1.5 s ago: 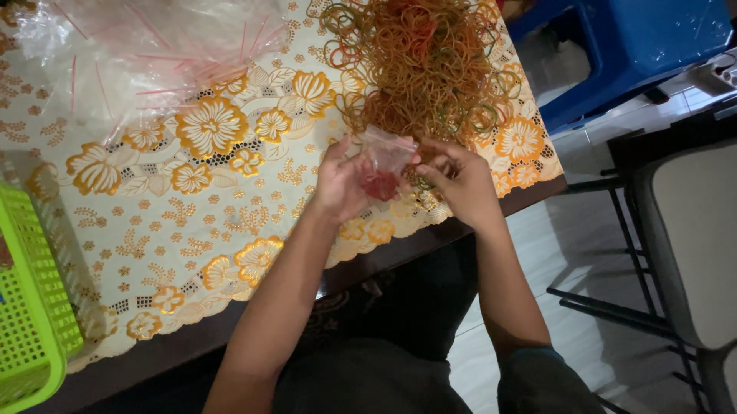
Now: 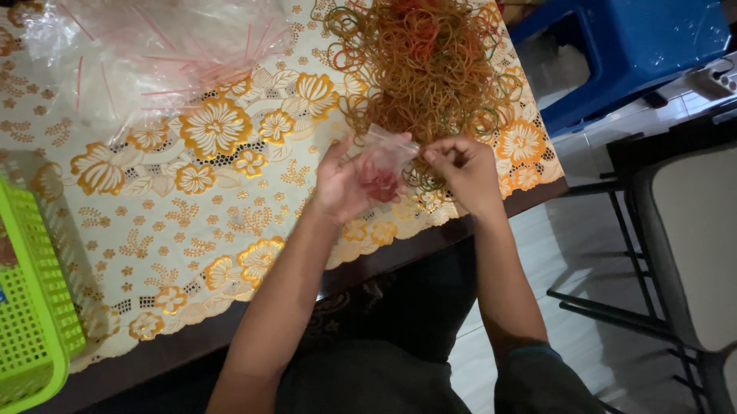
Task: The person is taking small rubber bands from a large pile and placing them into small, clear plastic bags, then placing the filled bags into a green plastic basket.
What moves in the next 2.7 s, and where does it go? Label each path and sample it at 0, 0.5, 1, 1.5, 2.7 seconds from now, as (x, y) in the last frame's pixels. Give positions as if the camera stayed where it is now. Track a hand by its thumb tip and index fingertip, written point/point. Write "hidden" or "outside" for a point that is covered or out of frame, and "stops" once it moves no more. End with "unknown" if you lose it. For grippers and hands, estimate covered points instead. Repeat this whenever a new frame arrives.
small clear plastic bag with red rubber bands: (383, 168) (367, 170) (346, 175) (342, 168) (266, 216)
left hand: (349, 133)/(401, 141) (307, 138)/(398, 139) (272, 140)/(373, 131) (269, 134)/(367, 121) (243, 192)/(302, 204)
right hand: (424, 154)/(426, 148) (398, 165)/(391, 147) (380, 161)/(364, 149) (405, 152)/(381, 130) (322, 201)/(327, 203)

